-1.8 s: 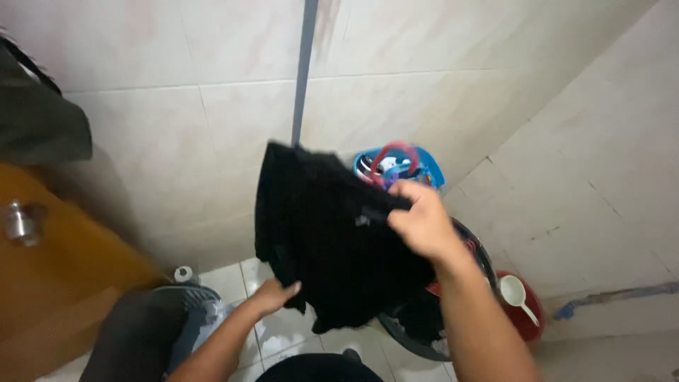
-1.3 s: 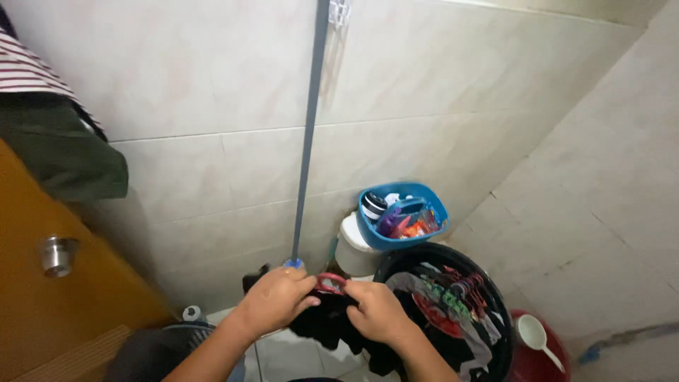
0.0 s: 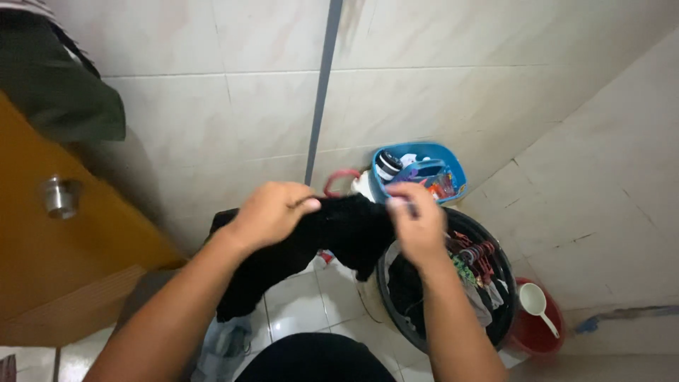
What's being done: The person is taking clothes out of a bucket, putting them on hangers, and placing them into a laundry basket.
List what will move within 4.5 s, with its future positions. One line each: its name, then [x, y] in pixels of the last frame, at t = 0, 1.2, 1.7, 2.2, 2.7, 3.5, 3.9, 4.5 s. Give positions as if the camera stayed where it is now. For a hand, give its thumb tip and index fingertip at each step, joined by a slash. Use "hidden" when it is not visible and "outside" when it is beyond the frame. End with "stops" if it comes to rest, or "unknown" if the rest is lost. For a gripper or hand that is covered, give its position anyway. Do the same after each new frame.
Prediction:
black shorts on red hanger: [324, 233] [324, 244] [309, 266] [268, 271] [195, 360] [195, 359] [202, 367] [205, 352]
left hand: [317, 204]/[314, 200] [282, 212]/[280, 206] [270, 211]/[262, 204] [215, 282]/[202, 273] outside outside outside outside
right hand: [394, 200]/[391, 191] [347, 204]/[351, 208] [327, 217]/[330, 217] [301, 238]/[294, 230] [186, 310]/[169, 309] [222, 337]/[214, 344] [216, 340]/[205, 345] [265, 351]/[248, 350]

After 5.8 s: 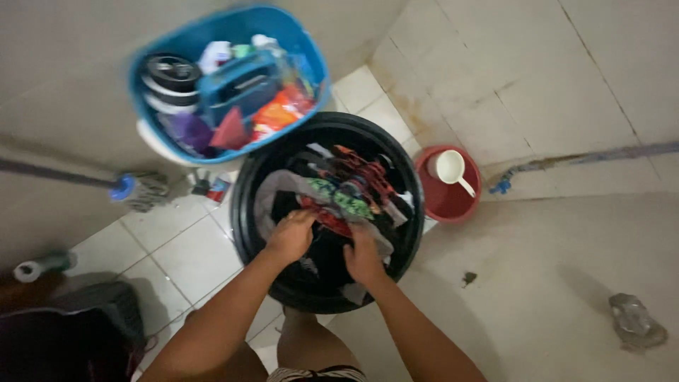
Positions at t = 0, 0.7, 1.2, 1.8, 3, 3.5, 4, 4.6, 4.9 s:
black shorts with red waistband on black hanger: [324, 246] [326, 255] [342, 237] [267, 229] [41, 261] [31, 245] outside outside [74, 278]
left hand: [308, 229]/[312, 216] [315, 239]/[318, 234] [309, 248]/[302, 198] [243, 256]/[220, 217] [233, 271]/[204, 241] [177, 241]/[178, 223] [125, 260]/[112, 245] outside outside
right hand: [348, 246]/[351, 226] [345, 255]/[348, 241] [382, 232]/[380, 221] [367, 250]/[371, 232] outside outside outside outside [231, 233]/[218, 170]

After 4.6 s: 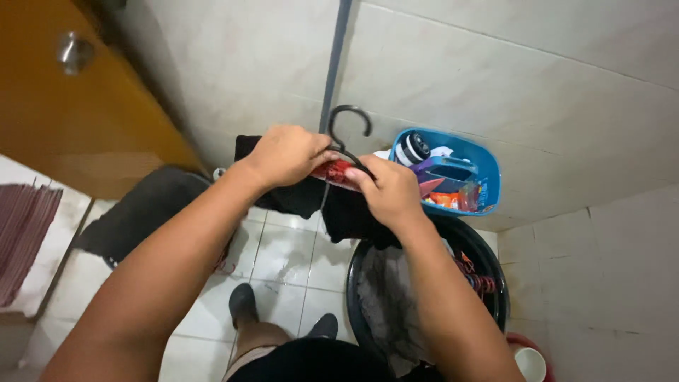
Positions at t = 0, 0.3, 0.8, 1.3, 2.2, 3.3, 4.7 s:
black shorts with red waistband on black hanger: [324, 193] [352, 193] [427, 208] [423, 189] [416, 191] [349, 191] [184, 259]
left hand: [335, 159]/[322, 154] [358, 128]/[328, 132] [463, 139]/[426, 144] [434, 106]/[390, 115] [440, 112]/[393, 118] [297, 134]/[279, 142] [185, 280]/[190, 273]
right hand: [349, 171]/[359, 162] [404, 238]/[427, 200] [317, 252]/[325, 231] [302, 227]/[313, 212] [308, 229]/[319, 217] [321, 241]/[327, 204] [213, 245]/[203, 242]

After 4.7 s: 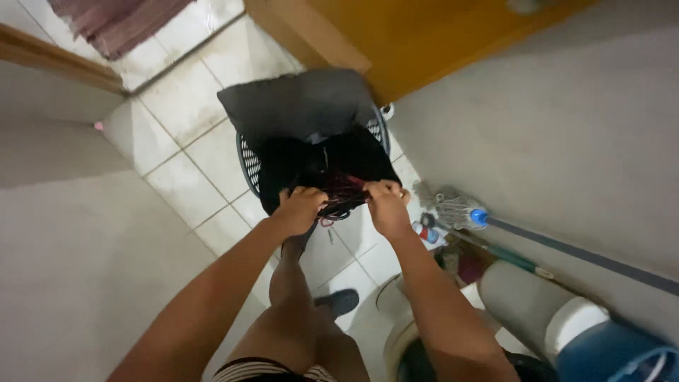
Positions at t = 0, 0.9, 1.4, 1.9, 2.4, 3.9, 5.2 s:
black shorts with red waistband on black hanger: [327, 175] [329, 161] [329, 161] [329, 161] [329, 161] hidden hidden
blue-grey perforated laundry basket: [313, 143] [313, 143] [330, 136] [309, 143] [317, 146] stops
left hand: [319, 208]/[326, 203] [289, 200]/[278, 183] [275, 174]/[272, 177] [256, 189]/[247, 186] [295, 202]/[278, 181] outside outside
right hand: [370, 203]/[364, 191] [378, 199]/[384, 187] [388, 169]/[395, 161] [374, 163]/[380, 157] [380, 195]/[390, 184] outside outside

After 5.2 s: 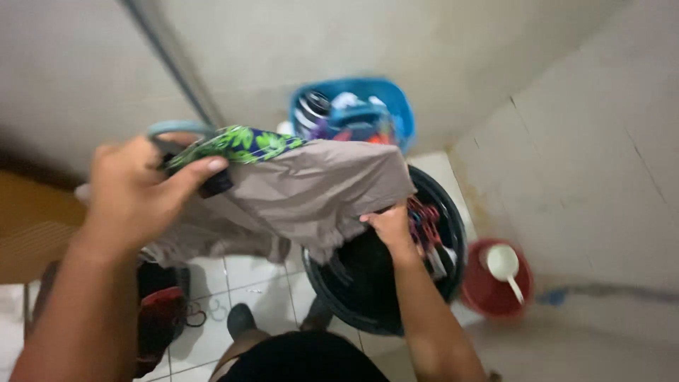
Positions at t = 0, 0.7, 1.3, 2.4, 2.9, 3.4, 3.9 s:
grey shorts with green patterned waistband on blue hanger: [281, 196] [136, 228] [146, 218] [62, 185] [113, 206] [147, 189] [132, 209]
left hand: [221, 164]/[203, 147] [19, 206]/[16, 183] [19, 208]/[13, 183] [126, 244]/[102, 207] [152, 224]/[156, 216] [125, 223]/[144, 223] [76, 223]/[95, 220]
right hand: [356, 216]/[387, 175] [202, 244]/[217, 208] [257, 235]/[258, 200] outside outside/[4, 165] [72, 168]/[95, 157] [70, 173]/[100, 165]

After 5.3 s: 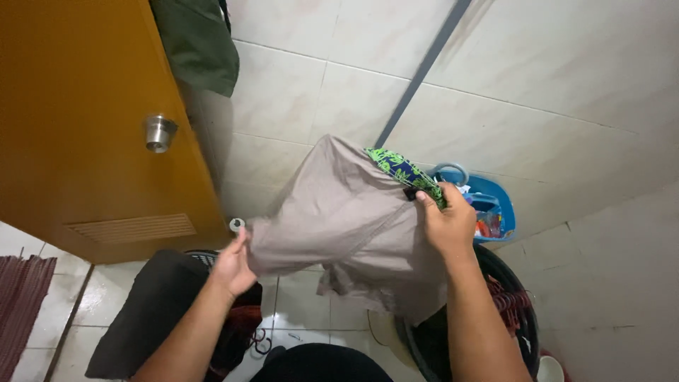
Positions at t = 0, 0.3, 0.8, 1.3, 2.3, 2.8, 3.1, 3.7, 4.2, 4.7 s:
grey shorts with green patterned waistband on blue hanger: [361, 228] [349, 225] [366, 238] [322, 275] [204, 351] [190, 326] [220, 318] [212, 341] [220, 326] [234, 326]
left hand: [238, 227]/[267, 226] [216, 229]/[241, 220] [319, 219]/[304, 187] [290, 269]/[274, 260] outside/[146, 380] outside/[200, 372] [241, 360]/[228, 352] outside [236, 376]/[220, 371] [246, 379]/[240, 373]
right hand: [420, 193]/[431, 186] [413, 196]/[421, 190] [368, 218]/[375, 202] [357, 238]/[346, 218] [224, 291]/[211, 289] [232, 303]/[221, 299] [257, 300]/[250, 295] [248, 323]/[240, 319] [249, 312]/[238, 307] [275, 311]/[268, 310]

